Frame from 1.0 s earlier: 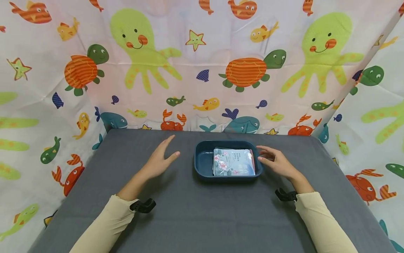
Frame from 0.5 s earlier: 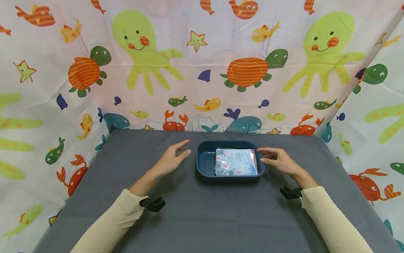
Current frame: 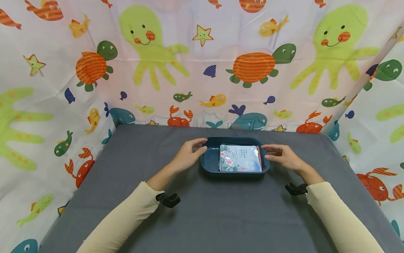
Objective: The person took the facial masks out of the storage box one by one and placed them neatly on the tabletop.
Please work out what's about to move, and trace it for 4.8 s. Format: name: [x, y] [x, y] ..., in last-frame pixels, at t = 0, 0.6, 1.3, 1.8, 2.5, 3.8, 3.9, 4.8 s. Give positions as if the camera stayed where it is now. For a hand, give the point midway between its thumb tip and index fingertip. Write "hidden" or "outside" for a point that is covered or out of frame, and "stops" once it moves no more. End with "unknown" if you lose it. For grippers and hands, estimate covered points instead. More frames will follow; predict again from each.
blue floral facial mask packet: [240, 159] [240, 159] [242, 157] [242, 156] [222, 147] [146, 148] [143, 149] [132, 152]
left hand: [209, 144] [227, 149] [227, 144] [233, 153] [213, 141] [139, 141] [135, 142] [119, 146]

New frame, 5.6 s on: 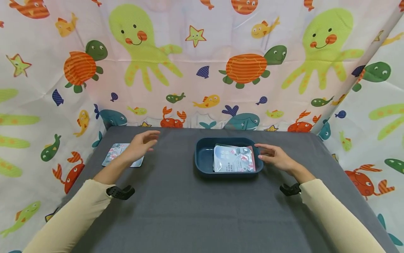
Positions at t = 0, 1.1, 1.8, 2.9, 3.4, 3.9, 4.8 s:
blue floral facial mask packet: [234, 159] [235, 159] [237, 159] [218, 151] [179, 143] [160, 152] [161, 154]
left hand: [162, 138] [225, 154] [227, 153] [209, 149] [172, 141] [155, 148] [153, 140]

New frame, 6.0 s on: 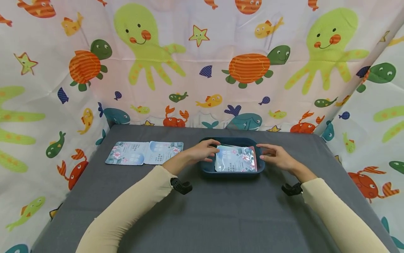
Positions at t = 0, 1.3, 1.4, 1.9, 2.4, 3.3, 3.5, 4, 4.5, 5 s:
blue floral facial mask packet: [235, 159] [238, 158] [238, 158] [237, 157] [235, 157] [215, 150] [195, 148] [152, 156] [119, 178] [113, 180]
left hand: [221, 147] [228, 153] [228, 154] [224, 152] [225, 151] [206, 142] [187, 140] [145, 148] [118, 166] [106, 168]

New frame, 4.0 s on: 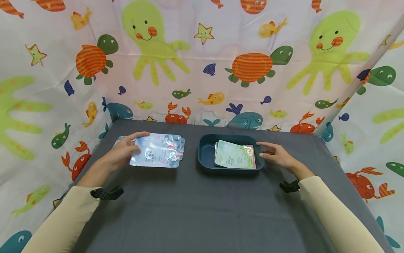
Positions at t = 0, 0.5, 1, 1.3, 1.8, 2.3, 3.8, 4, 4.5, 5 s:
blue floral facial mask packet: [155, 150] [122, 169] stops
left hand: [148, 143] [121, 160] [109, 162] [110, 161] [122, 149] [138, 145] [217, 142] [222, 143] [229, 144] [236, 154]

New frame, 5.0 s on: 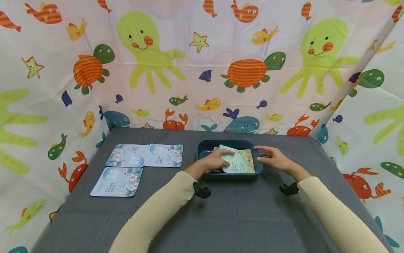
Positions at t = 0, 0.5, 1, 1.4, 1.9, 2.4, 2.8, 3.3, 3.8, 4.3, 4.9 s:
green floral facial mask packet: [237, 160] [233, 154] [217, 146] [189, 137] [160, 145] [159, 170] [158, 177] [158, 179] [164, 179] stops
left hand: [234, 158] [226, 151] [212, 144] [184, 136] [155, 143] [157, 164] [157, 170] [157, 173] [151, 170] [147, 167] [166, 149]

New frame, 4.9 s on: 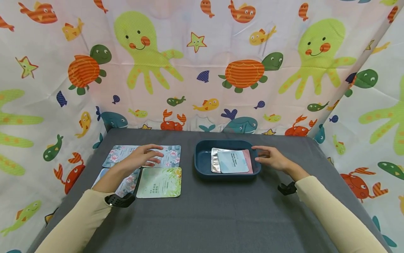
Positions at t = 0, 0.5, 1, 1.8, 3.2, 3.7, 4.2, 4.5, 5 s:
plain light blue facial mask packet: [233, 162] [233, 162] [233, 162] [233, 162] [234, 155] [229, 152] [217, 151] [204, 154] [175, 160]
left hand: [164, 150] [190, 143] [213, 148] [219, 150] [229, 153] [222, 150] [211, 150] [197, 152] [169, 157]

